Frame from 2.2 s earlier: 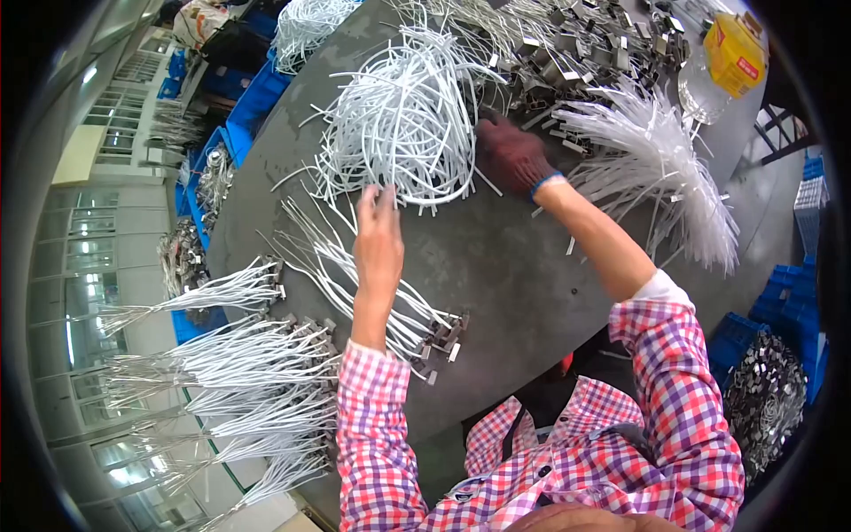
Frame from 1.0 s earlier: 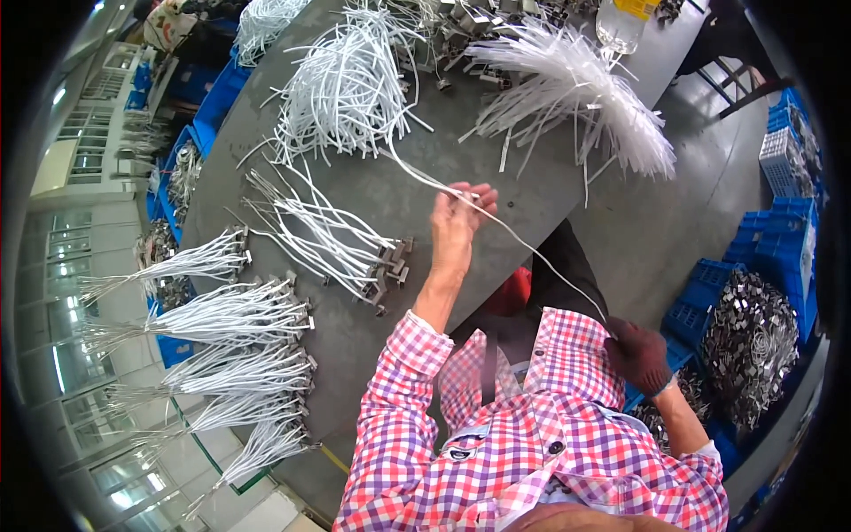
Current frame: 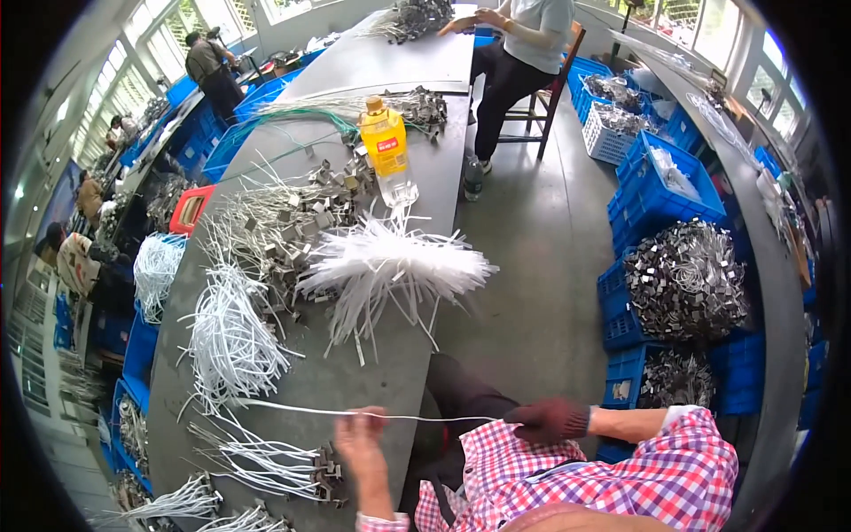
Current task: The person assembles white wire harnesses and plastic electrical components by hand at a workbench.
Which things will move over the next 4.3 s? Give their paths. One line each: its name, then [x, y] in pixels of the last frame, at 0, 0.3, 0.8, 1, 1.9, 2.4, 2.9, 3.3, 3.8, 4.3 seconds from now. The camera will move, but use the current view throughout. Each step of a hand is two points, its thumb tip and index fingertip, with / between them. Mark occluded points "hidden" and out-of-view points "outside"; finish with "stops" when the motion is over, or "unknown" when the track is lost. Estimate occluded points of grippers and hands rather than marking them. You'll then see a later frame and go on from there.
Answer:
white insulating sleeve: [293, 408] [332, 436] [327, 428] [329, 431] [334, 442] [306, 444] hidden hidden hidden hidden
thin wire with metal clip: [399, 418] [355, 435] [349, 434] [345, 435] [342, 444] [310, 446] hidden hidden hidden hidden
white insulating sleeve: hidden hidden hidden hidden hidden hidden hidden hidden [272, 342] [288, 386]
thin wire with metal clip: hidden hidden hidden hidden hidden hidden hidden hidden [310, 329] [386, 399]
left hand: [348, 413]/[350, 414] [414, 421]/[422, 417] [382, 436]/[393, 433] [414, 441]/[422, 437] [396, 442]/[410, 442] [355, 450]/[373, 450] [293, 404]/[286, 395] [307, 362]/[299, 351] [312, 371]/[314, 369] [348, 401]/[349, 395]
right hand: [519, 436]/[507, 421] [461, 437]/[455, 424] [450, 419]/[440, 426] [436, 421]/[427, 425] [434, 419]/[426, 418] [415, 442]/[400, 422] [312, 345]/[306, 336] [299, 344]/[290, 326] [380, 393]/[369, 371] [528, 431]/[503, 423]

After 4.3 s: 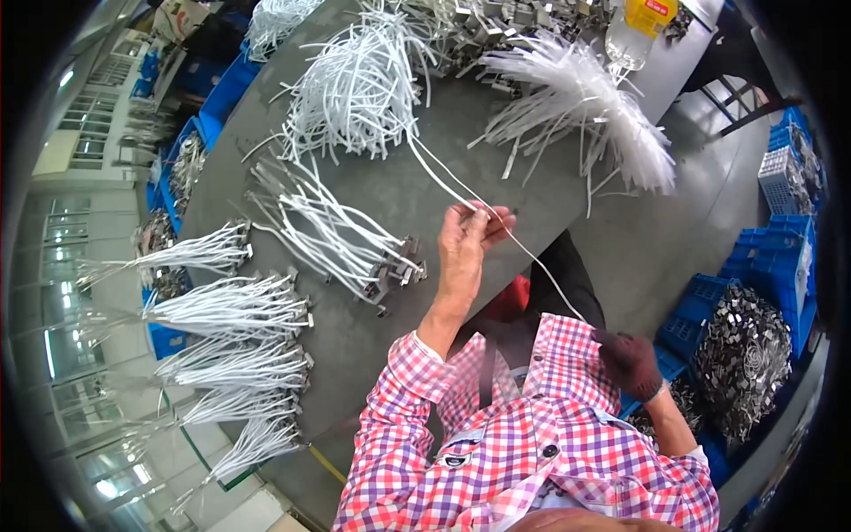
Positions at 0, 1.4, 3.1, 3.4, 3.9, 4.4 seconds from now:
white insulating sleeve: [419, 157] [448, 239] hidden hidden hidden hidden
thin wire with metal clip: [505, 229] [457, 245] hidden hidden hidden hidden
white insulating sleeve: hidden hidden hidden [361, 139] [390, 150] [379, 158]
thin wire with metal clip: hidden hidden hidden hidden [496, 173] [497, 258]
left hand: [482, 209]/[484, 204] [514, 289]/[510, 285] [394, 151]/[387, 153] [392, 147]/[387, 150] [457, 194]/[459, 189] [393, 167]/[395, 162]
right hand: [605, 358]/[596, 334] [567, 329]/[564, 311] [429, 86]/[431, 84] [435, 125]/[439, 118] [574, 309]/[568, 288] [598, 363]/[591, 348]

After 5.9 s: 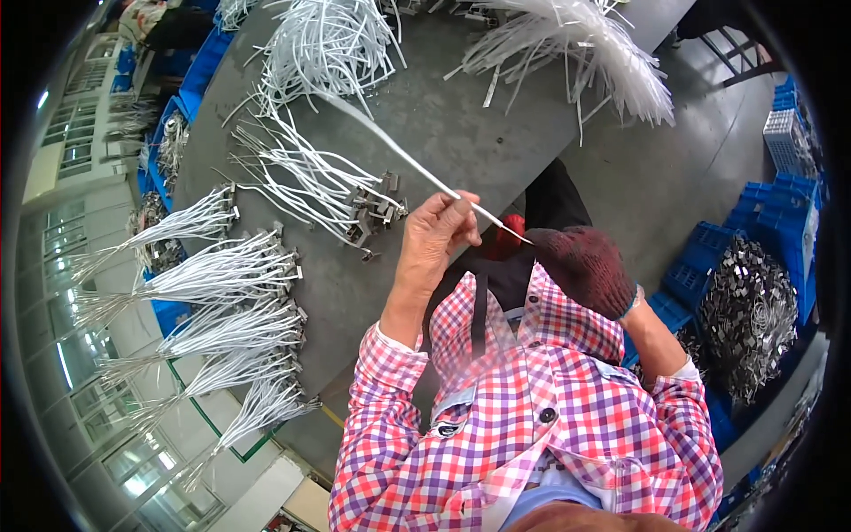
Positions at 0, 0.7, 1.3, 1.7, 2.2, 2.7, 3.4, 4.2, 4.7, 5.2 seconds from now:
white insulating sleeve: [410, 158] [348, 183] hidden hidden hidden hidden hidden hidden hidden hidden
thin wire with metal clip: [420, 168] [354, 185] hidden hidden hidden hidden hidden hidden hidden hidden
white insulating sleeve: hidden hidden [357, 83] [383, 78] [345, 81] [301, 78] [467, 188] [535, 242] [501, 209] [344, 175]
thin wire with metal clip: hidden hidden hidden [430, 65] [496, 186] [489, 179] [457, 178] [510, 233] [481, 199] [336, 169]
left hand: [475, 212]/[480, 209] [420, 210]/[427, 213] [379, 107]/[369, 108] [429, 100]/[435, 102] [380, 98]/[384, 95] [331, 91]/[343, 94] [518, 226]/[523, 203] [394, 192]/[406, 186] [326, 161]/[340, 148] [317, 153]/[334, 149]
right hand: [544, 258]/[530, 239] [428, 177]/[421, 127] [431, 41]/[431, 35] [513, 183]/[514, 165] [604, 301]/[605, 277] [618, 296]/[614, 268] [591, 282]/[583, 266] [602, 265]/[603, 258] [592, 260]/[592, 255] [460, 121]/[452, 88]

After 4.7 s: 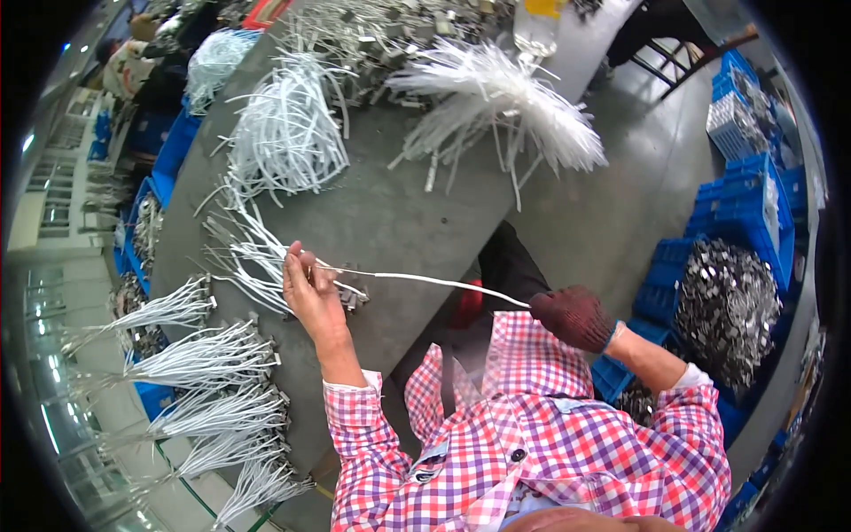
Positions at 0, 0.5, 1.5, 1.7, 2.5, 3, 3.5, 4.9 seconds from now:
white insulating sleeve: [455, 283] [309, 268] hidden hidden hidden hidden hidden hidden
thin wire with metal clip: [432, 279] [301, 263] hidden hidden hidden hidden hidden hidden
white insulating sleeve: hidden hidden [349, 157] [352, 156] [277, 191] [356, 222] [368, 266] hidden
thin wire with metal clip: hidden hidden [437, 125] [456, 199] [451, 261] [370, 229] [373, 268] hidden
left hand: [291, 259]/[302, 246] [283, 248]/[298, 244] [402, 183]/[410, 182] [430, 180]/[437, 180] [299, 204]/[305, 203] [473, 278]/[472, 274] [496, 306]/[497, 306] [264, 152]/[274, 151]
right hand: [547, 314]/[547, 309] [405, 212]/[394, 182] [501, 232]/[496, 210] [545, 306]/[541, 290] [585, 333]/[577, 321] [521, 327]/[511, 309] [506, 313]/[499, 269] [393, 76]/[395, 69]

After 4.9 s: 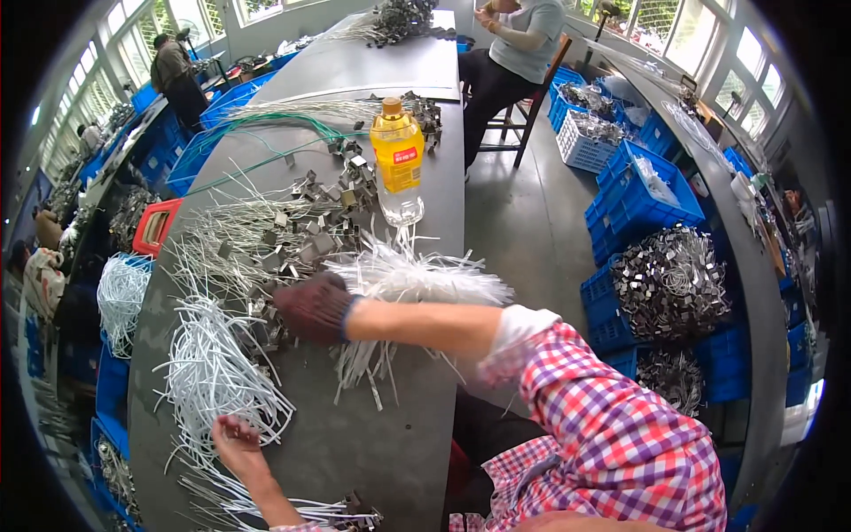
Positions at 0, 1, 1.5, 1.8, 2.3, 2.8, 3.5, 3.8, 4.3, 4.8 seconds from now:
white insulating sleeve: hidden [235, 450] [218, 464] [275, 454] [368, 471] [357, 472] hidden hidden hidden hidden
thin wire with metal clip: hidden [409, 427] [404, 428] [409, 455] [389, 471] [368, 473] hidden hidden hidden hidden
white insulating sleeve: hidden hidden hidden hidden hidden hidden hidden hidden [240, 397] [258, 402]
left hand: [214, 420]/[222, 416] [263, 443]/[270, 436] [240, 454]/[246, 450] [366, 457]/[369, 454] [437, 458]/[433, 458] [454, 466]/[455, 465] [271, 439]/[271, 438] [264, 402]/[258, 404] [260, 403]/[264, 399] [282, 418]/[286, 408]
right hand: [297, 316]/[297, 307] [566, 433]/[554, 425] [573, 428]/[557, 422] [544, 442]/[531, 439] [499, 476]/[484, 456] [480, 475]/[458, 453] [273, 304]/[254, 298] [273, 290]/[265, 284] [289, 323]/[288, 318] [291, 332]/[280, 327]

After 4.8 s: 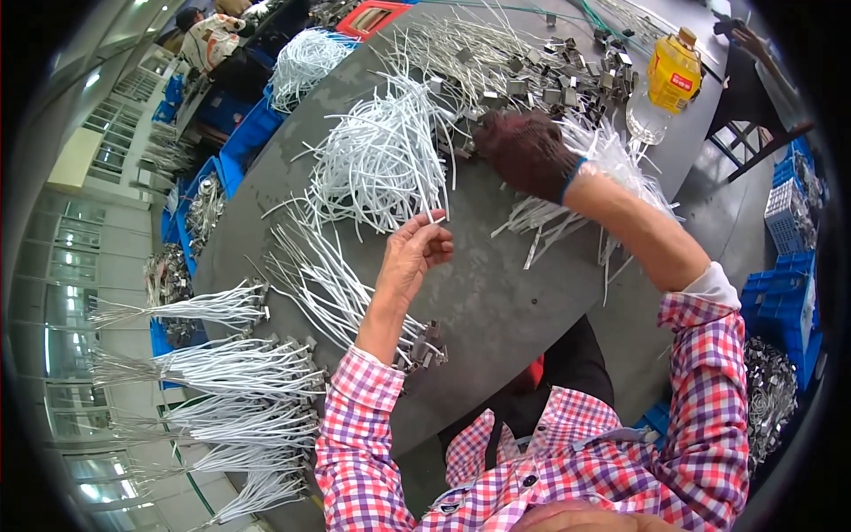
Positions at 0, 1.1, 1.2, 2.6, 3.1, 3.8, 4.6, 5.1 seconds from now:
white insulating sleeve: [423, 197] [390, 232] [387, 233] [482, 338] [516, 379] [489, 365] [465, 380] [443, 382]
thin wire with metal clip: hidden [518, 344] [515, 344] [486, 341] [506, 373] [463, 371] [451, 374] [433, 374]
left hand: [436, 224]/[444, 219] [412, 241]/[415, 236] [399, 240]/[403, 234] [549, 401]/[553, 402] [442, 330]/[454, 324] [342, 303]/[351, 296] [471, 383]/[477, 365] [429, 371]/[457, 369]
right hand: [499, 156]/[491, 146] [605, 427]/[600, 409] [605, 428]/[600, 408] [585, 432]/[582, 422] [588, 432]/[589, 421] [593, 430]/[593, 426] [541, 425]/[540, 389] [537, 430]/[530, 403]

